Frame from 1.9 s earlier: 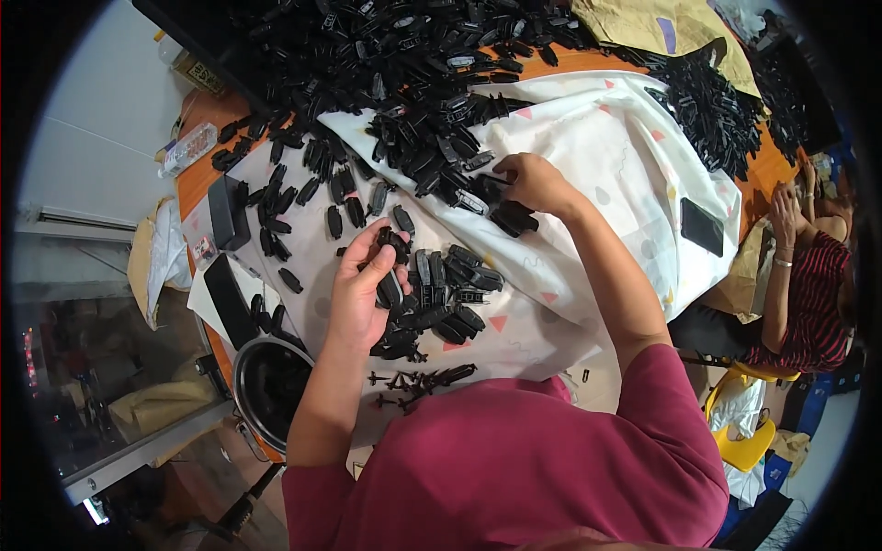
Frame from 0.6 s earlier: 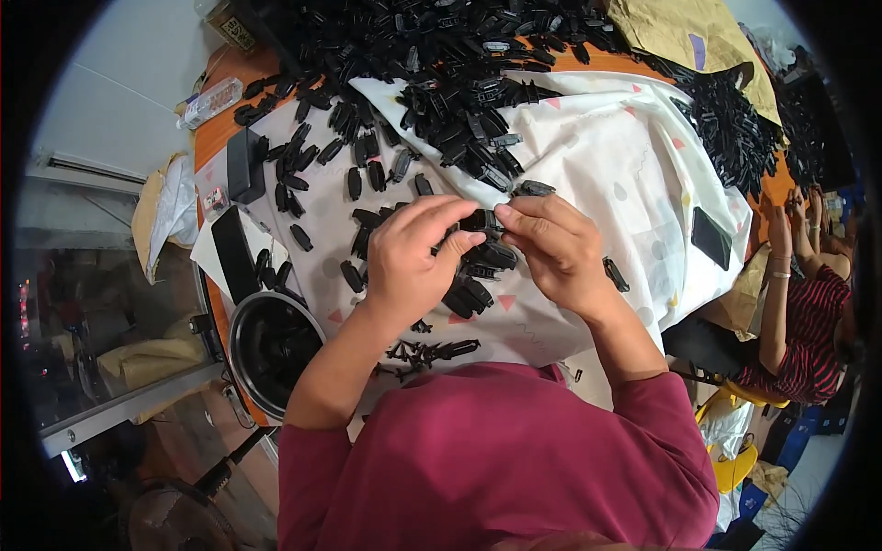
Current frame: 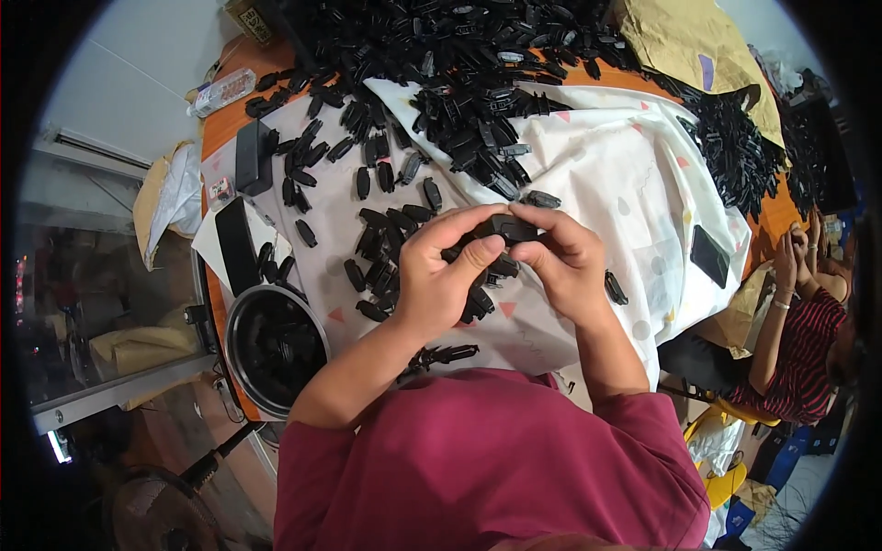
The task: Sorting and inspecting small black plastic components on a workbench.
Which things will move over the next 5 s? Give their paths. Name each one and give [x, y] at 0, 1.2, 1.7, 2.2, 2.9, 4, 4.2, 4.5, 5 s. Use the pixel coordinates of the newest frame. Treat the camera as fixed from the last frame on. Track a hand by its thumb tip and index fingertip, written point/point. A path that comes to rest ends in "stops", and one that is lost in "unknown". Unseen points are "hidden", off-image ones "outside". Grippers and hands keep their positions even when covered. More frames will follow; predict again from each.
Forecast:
black oval plastic shell: hidden hidden hidden [391, 158] [408, 156] [438, 193] [431, 200] [417, 195] [375, 218]
left hand: [496, 235]/[493, 210] [288, 297]/[267, 275] [446, 122]/[445, 107] [381, 152]/[380, 150] [394, 156]/[399, 147] [430, 197]/[432, 188] [426, 201]/[426, 190] [408, 199]/[412, 189] [369, 222]/[370, 208]
right hand: [511, 245]/[522, 208] [539, 121]/[539, 108] [525, 154]/[522, 144] [472, 149]/[468, 131] [554, 115]/[551, 103] [501, 110]/[498, 93] [505, 131]/[504, 113] [504, 237]/[494, 193] [571, 222]/[570, 203]

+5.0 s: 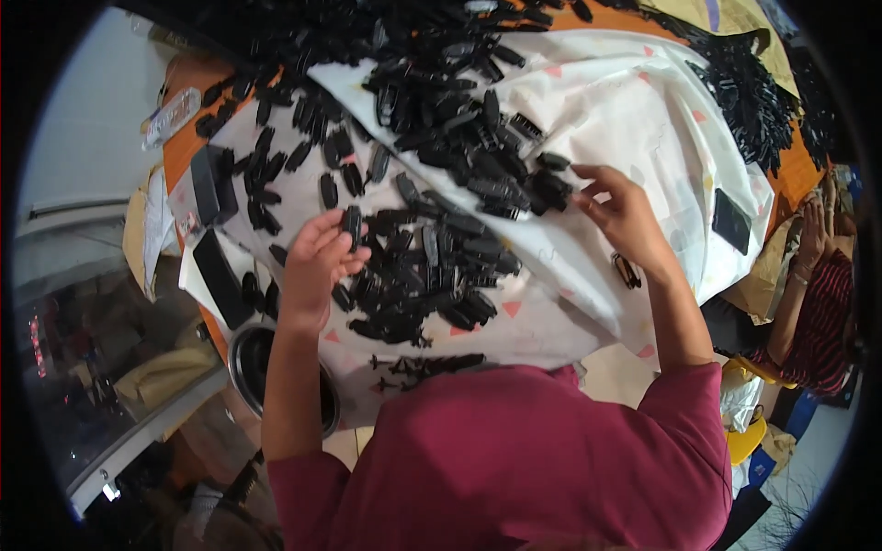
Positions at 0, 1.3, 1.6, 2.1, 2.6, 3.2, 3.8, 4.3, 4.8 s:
black oval plastic shell: [351, 226] [430, 248] [422, 285] [423, 306] [442, 273] hidden hidden hidden hidden
black slotted plastic frame: [554, 163] [447, 254] [462, 289] [456, 308] [466, 278] hidden hidden hidden hidden
black oval plastic shell: hidden hidden hidden hidden hidden [411, 255] [423, 286] [419, 290] [439, 288]
black slotted plastic frame: hidden hidden hidden hidden hidden [482, 146] [469, 291] [458, 288] [468, 294]
left hand: [344, 235]/[344, 214] [399, 258]/[409, 240] [422, 302]/[407, 287] [436, 318]/[422, 289] [415, 278]/[421, 240] [406, 261]/[402, 244] [429, 295]/[415, 269] [432, 307]/[424, 269] [445, 302]/[445, 267]
right hand: [578, 201]/[575, 175] [473, 265]/[473, 257] [466, 299]/[459, 267] [487, 312]/[464, 296] [448, 292]/[449, 255] [479, 159]/[469, 140] [483, 291]/[473, 266] [485, 295]/[462, 273] [466, 307]/[461, 270]

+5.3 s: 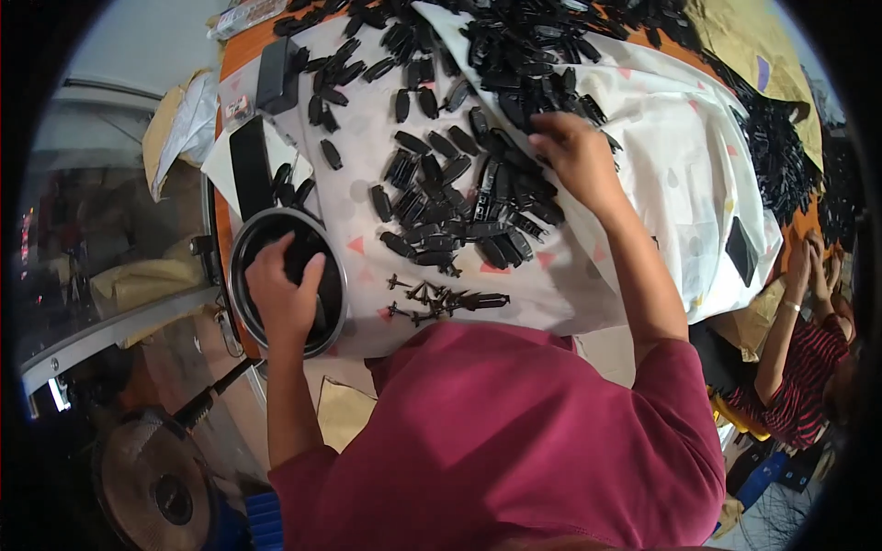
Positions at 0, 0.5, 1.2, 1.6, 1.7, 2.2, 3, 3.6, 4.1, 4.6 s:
black oval plastic shell: hidden hidden [371, 211] [392, 239] [424, 247] [459, 237] [483, 240] hidden hidden hidden
black slotted plastic frame: [487, 300] [487, 300] [487, 300] [484, 289] [482, 257] [495, 244] [505, 241] hidden hidden hidden
left hand: [312, 256]/[289, 234] [403, 144]/[403, 136] [377, 231]/[375, 204] [403, 256]/[395, 222] [433, 267]/[427, 230] [466, 264]/[458, 216] [487, 260]/[480, 213] [307, 280]/[301, 263] [320, 110]/[312, 101] [436, 143]/[425, 109]
right hand: [532, 143]/[535, 121] [568, 143]/[564, 122] [547, 237]/[543, 206] [493, 293]/[484, 279] [495, 269]/[491, 239] [499, 260]/[495, 214] [509, 260]/[499, 229] [481, 278]/[475, 242] [535, 242]/[536, 207] [609, 161]/[628, 129]

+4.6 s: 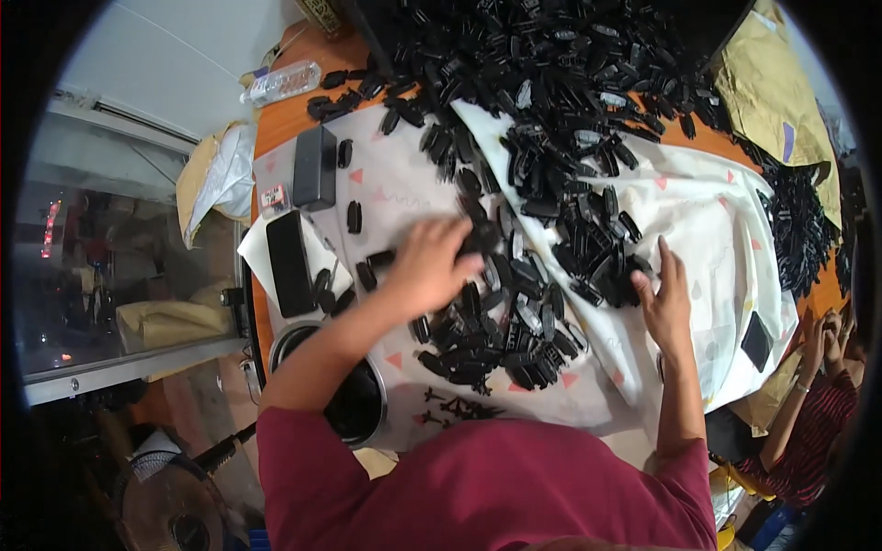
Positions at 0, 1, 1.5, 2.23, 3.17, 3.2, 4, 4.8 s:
left hand: [474, 258]/[463, 218] [445, 137]/[430, 116] [429, 142]/[420, 127] [427, 143]/[421, 131] [431, 144]/[429, 126] stops
right hand: [638, 277]/[659, 242] [678, 154]/[678, 138] [759, 129]/[770, 108] [754, 99]/[755, 95] [723, 104]/[734, 120] [718, 101]/[733, 120] [731, 97]/[734, 93] [677, 97]/[679, 91]

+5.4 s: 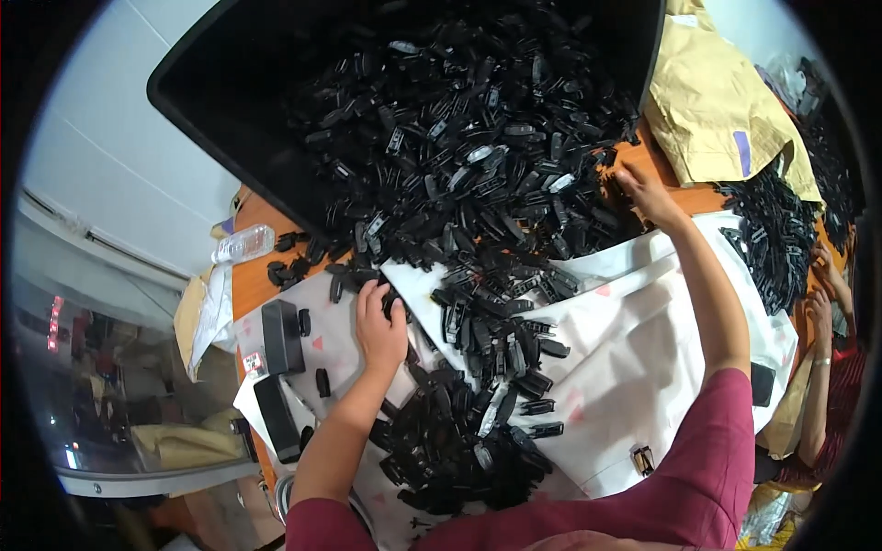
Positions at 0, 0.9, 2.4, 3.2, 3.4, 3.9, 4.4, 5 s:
black oval plastic shell: hidden hidden hidden hidden [453, 309] [534, 458] [524, 484] [509, 443]
black slotted plastic frame: hidden hidden hidden [558, 423] [559, 424] [565, 471] [548, 487] hidden
left hand: [396, 302]/[385, 287] [522, 279]/[507, 217] [449, 373]/[453, 329] [527, 410]/[523, 392] [462, 332]/[449, 321] [531, 475]/[532, 443] [532, 496]/[537, 474] [506, 427]/[511, 412]
right hand: [622, 178]/[636, 164] [593, 235]/[595, 182] [561, 320]/[544, 287] [556, 436]/[555, 412] [561, 437]/[563, 409] [559, 483]/[563, 460] [562, 492]/[559, 489] [568, 426]/[572, 405]

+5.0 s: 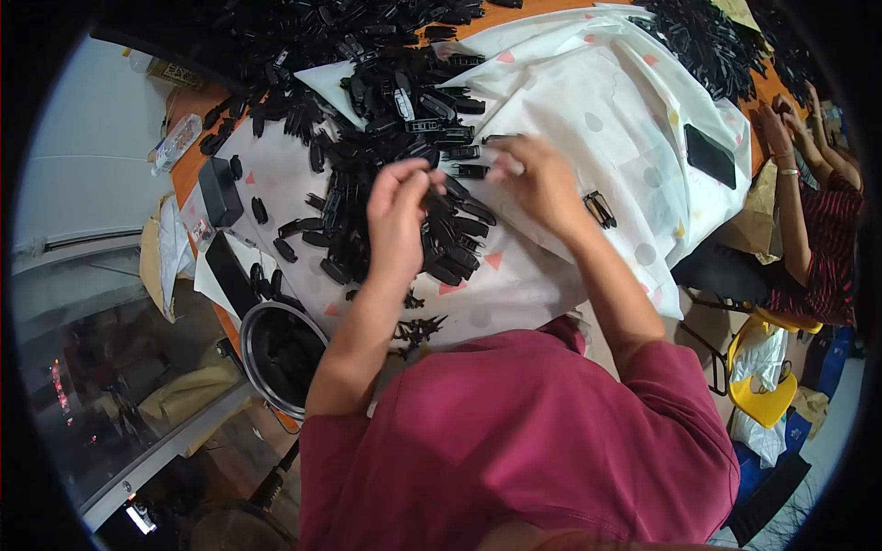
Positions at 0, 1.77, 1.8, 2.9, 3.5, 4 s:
black plastic clip piece: hidden hidden hidden [446, 113] [393, 182] [314, 208]
left hand: [422, 177]/[425, 163] [491, 199]/[468, 171] [489, 200]/[468, 170] [372, 130]/[361, 119] [394, 185]/[387, 162] [316, 197]/[314, 177]
right hand: [495, 176]/[491, 152] [517, 166]/[507, 166] [514, 170]/[505, 170] [465, 123]/[466, 111] [409, 191]/[395, 162] [413, 115]/[414, 97]

